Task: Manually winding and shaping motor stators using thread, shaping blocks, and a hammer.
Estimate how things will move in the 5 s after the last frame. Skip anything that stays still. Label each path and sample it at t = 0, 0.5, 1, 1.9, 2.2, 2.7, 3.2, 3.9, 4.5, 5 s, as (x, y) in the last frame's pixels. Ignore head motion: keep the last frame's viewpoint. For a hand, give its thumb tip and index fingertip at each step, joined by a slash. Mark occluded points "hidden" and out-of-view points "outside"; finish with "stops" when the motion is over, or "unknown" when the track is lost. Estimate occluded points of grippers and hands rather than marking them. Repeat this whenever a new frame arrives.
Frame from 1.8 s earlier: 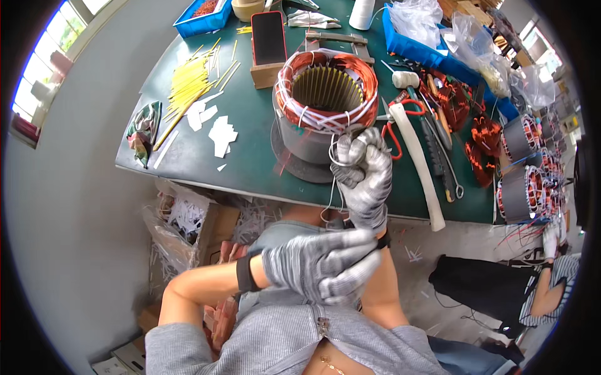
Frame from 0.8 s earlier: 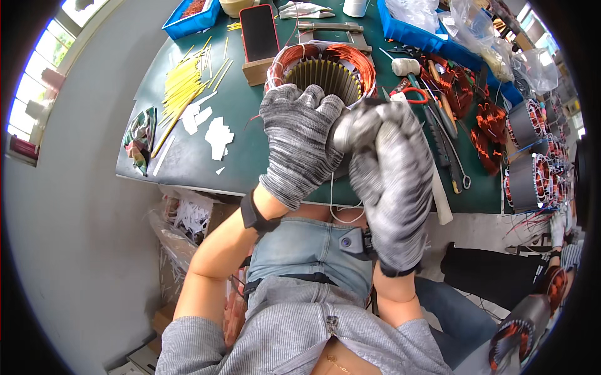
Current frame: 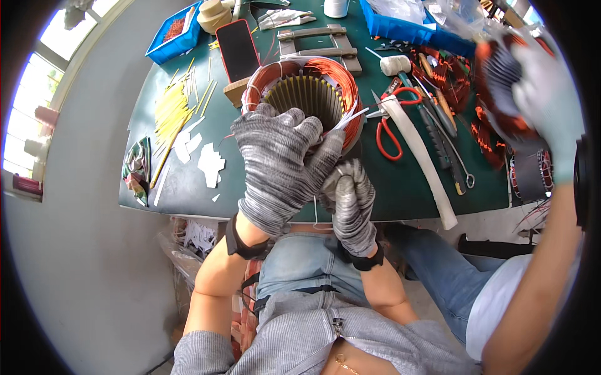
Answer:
copper-wound stator with white lacing: (302, 108) (298, 120) (294, 123) (304, 121) (300, 118) (299, 119) (296, 129) (312, 122) (311, 118) (316, 120)
white binding thread: (316, 211) (312, 204) (312, 205) (317, 197) (314, 201) (313, 203) (302, 209) (305, 202) (312, 205) (313, 199)
metal lacing needle tool: (340, 172) (341, 171) (344, 169) (343, 169) (342, 166) (338, 169) (321, 168) (322, 164) (327, 167) (331, 168)
left hand: (332, 142)/(316, 144) (265, 140)/(272, 122) (288, 141)/(293, 128) (336, 82)/(339, 67) (332, 67)/(337, 54) (302, 150)/(306, 130) (346, 105)/(364, 82) (290, 134)/(297, 123) (311, 139)/(320, 125) (291, 129)/(301, 108)
right hand: (341, 181)/(328, 170) (340, 176)/(328, 180) (344, 170)/(331, 175) (343, 177)/(331, 176) (345, 171)/(330, 175) (337, 176)/(324, 178) (318, 175)/(308, 171) (322, 174)/(308, 176) (328, 174)/(314, 174) (329, 175)/(316, 176)

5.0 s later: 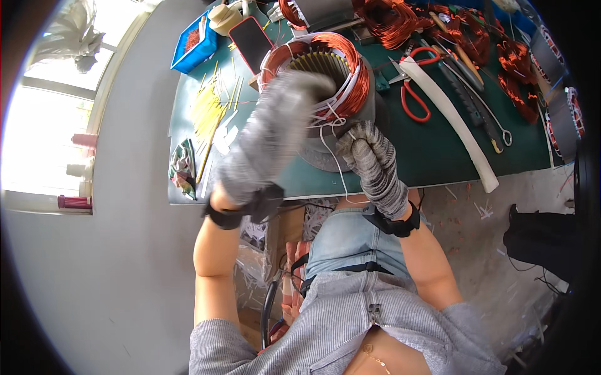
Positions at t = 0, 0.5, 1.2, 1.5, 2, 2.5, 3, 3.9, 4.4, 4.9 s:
copper-wound stator with white lacing: (317, 89) (315, 85) (330, 91) (320, 91) (323, 86) (327, 87) (319, 89) (321, 100) (336, 102) (316, 97)
white binding thread: (339, 169) (340, 136) (381, 190) (374, 187) (362, 164) (346, 162) (344, 172) (387, 182) (358, 182) (408, 121)
left hand: (297, 102)/(305, 82) (321, 115)/(318, 104) (320, 112)/(318, 100) (312, 118)/(311, 97) (297, 137)/(292, 120) (308, 134)/(308, 114) (312, 121)/(317, 95) (304, 120)/(310, 101) (330, 110)/(317, 72) (314, 120)/(317, 99)
right hand: (351, 143)/(339, 146) (350, 155)/(340, 152) (470, 296)/(473, 290) (433, 207)/(432, 192) (259, 143)/(235, 126) (278, 132)/(267, 112) (370, 140)/(367, 103) (306, 107)/(300, 73) (389, 89)/(383, 64) (537, 201)/(532, 163)

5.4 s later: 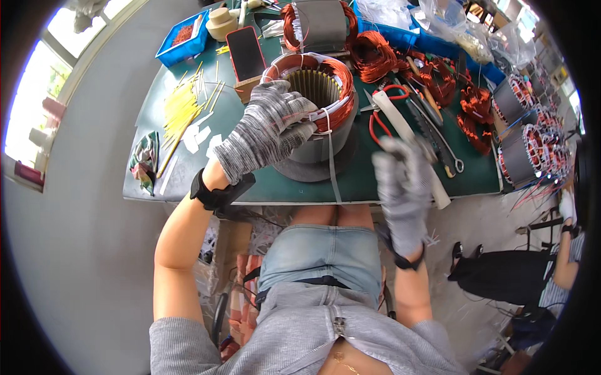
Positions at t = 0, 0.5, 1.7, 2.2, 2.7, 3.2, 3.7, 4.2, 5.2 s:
white binding thread: (334, 183) (339, 174) (365, 143) (342, 176) (338, 184) (319, 155) (341, 193) (375, 183) (363, 136)
left hand: (303, 129)/(311, 109) (318, 124)/(332, 100) (309, 129)/(307, 118) (311, 136)/(311, 113) (302, 129)/(309, 108) (309, 137)/(319, 103) (313, 131)/(318, 66) (310, 138)/(316, 102) (327, 142)/(325, 116)
right hand: (377, 158)/(388, 146) (370, 154)/(347, 160) (336, 155)/(325, 152) (397, 212)/(384, 198) (384, 207)/(382, 197) (346, 135)/(358, 111) (342, 149)/(336, 120) (428, 242)/(440, 226) (343, 156)/(331, 159)

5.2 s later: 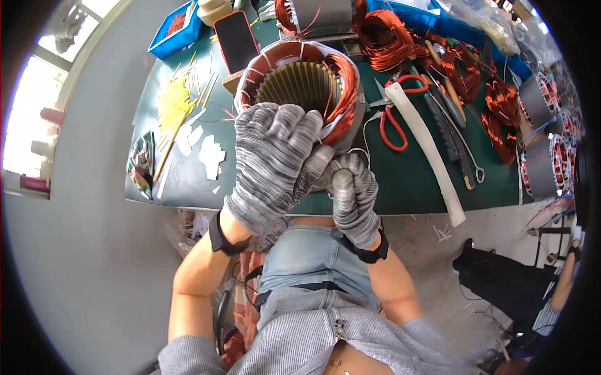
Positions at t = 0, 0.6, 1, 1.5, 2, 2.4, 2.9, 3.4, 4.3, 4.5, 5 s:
copper-wound stator with white lacing: (300, 98) (303, 97) (284, 101) (305, 100) (295, 96) (313, 95) (312, 96) (309, 95) (297, 102) (306, 104) (309, 105)
white binding thread: (365, 141) (369, 156) (363, 187) (375, 208) (388, 212) (383, 193) hidden hidden (358, 205) (311, 193) (320, 197)
left hand: (320, 150)/(316, 121) (318, 163)/(314, 123) (303, 141)/(297, 119) (310, 140)/(308, 116) (327, 148)/(327, 121) (361, 129)/(349, 103) (370, 125)/(356, 86) (359, 128)/(347, 89) (295, 151)/(306, 110) (299, 141)/(301, 64) (310, 141)/(316, 112)
right hand: (337, 172)/(325, 170) (341, 168)/(330, 175) (414, 271)/(416, 262) (420, 301)/(422, 302) (431, 302)/(432, 303) (340, 76)/(353, 64) (352, 61)/(348, 40) (372, 69)/(352, 54) (322, 148)/(315, 117) (348, 136)/(353, 101) (354, 165)/(364, 136)

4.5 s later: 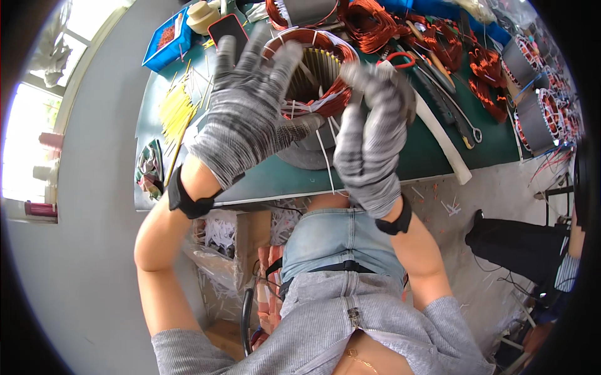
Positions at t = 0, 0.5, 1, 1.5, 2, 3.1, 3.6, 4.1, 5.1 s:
copper-wound stator with white lacing: (308, 83) (310, 84) (322, 82) (307, 80) (302, 88) (306, 80) (305, 79) (312, 78) (303, 81)
white binding thread: (326, 159) (333, 170) (401, 183) (352, 176) hidden (347, 159) stops
metal lacing needle tool: hidden (341, 140) hidden hidden hidden (353, 114) hidden hidden hidden
white-handled mallet: (427, 117) (427, 117) (427, 117) (427, 117) (427, 117) (427, 117) (413, 101) (367, 26) (404, 94)
left hand: (305, 119)/(298, 49) (315, 118)/(317, 90) (326, 126)/(331, 97) (311, 111)/(310, 82) (320, 135)/(320, 108) (302, 115)/(304, 85) (320, 123)/(318, 90) (325, 119)/(326, 91) (312, 118)/(299, 40)
right hand: (351, 103)/(351, 69) (359, 134)/(364, 106) (468, 252)/(480, 243) (371, 162)/(349, 165) (344, 150)/(333, 150) (356, 120)/(353, 87) (425, 122)/(426, 99) (420, 118)/(400, 74) (394, 68)/(383, 44)

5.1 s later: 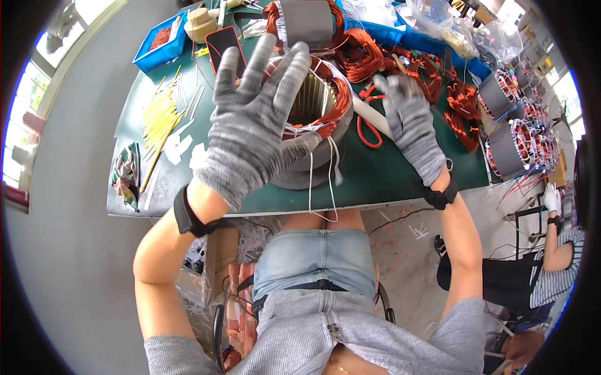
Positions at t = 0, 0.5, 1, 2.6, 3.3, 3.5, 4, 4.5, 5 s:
copper-wound stator with white lacing: (304, 106) (304, 108) (307, 101) (314, 107) (301, 103) (308, 105) (310, 108) (317, 106) (301, 105)
white binding thread: (332, 192) (342, 185) (373, 199) (342, 204) (343, 197) (345, 190) (343, 154) (352, 197) (344, 173)
metal lacing needle tool: hidden (338, 158) hidden hidden hidden hidden hidden hidden (342, 207)
white-handled mallet: (388, 127) (399, 135) stops
left hand: (306, 141)/(308, 68) (312, 137)/(326, 102) (316, 143)/(333, 132) (305, 135)/(309, 117) (301, 139)/(307, 110) (300, 136)/(308, 75) (310, 134)/(315, 117) (315, 144)/(322, 123) (318, 143)/(317, 112)
right hand: (382, 102)/(375, 78) (353, 159)/(352, 139) (458, 269)/(457, 266) (410, 255)/(410, 251) (321, 142)/(317, 115) (337, 94)/(346, 64) (362, 162)/(370, 132) (408, 235)/(410, 225) (357, 172)/(331, 171)

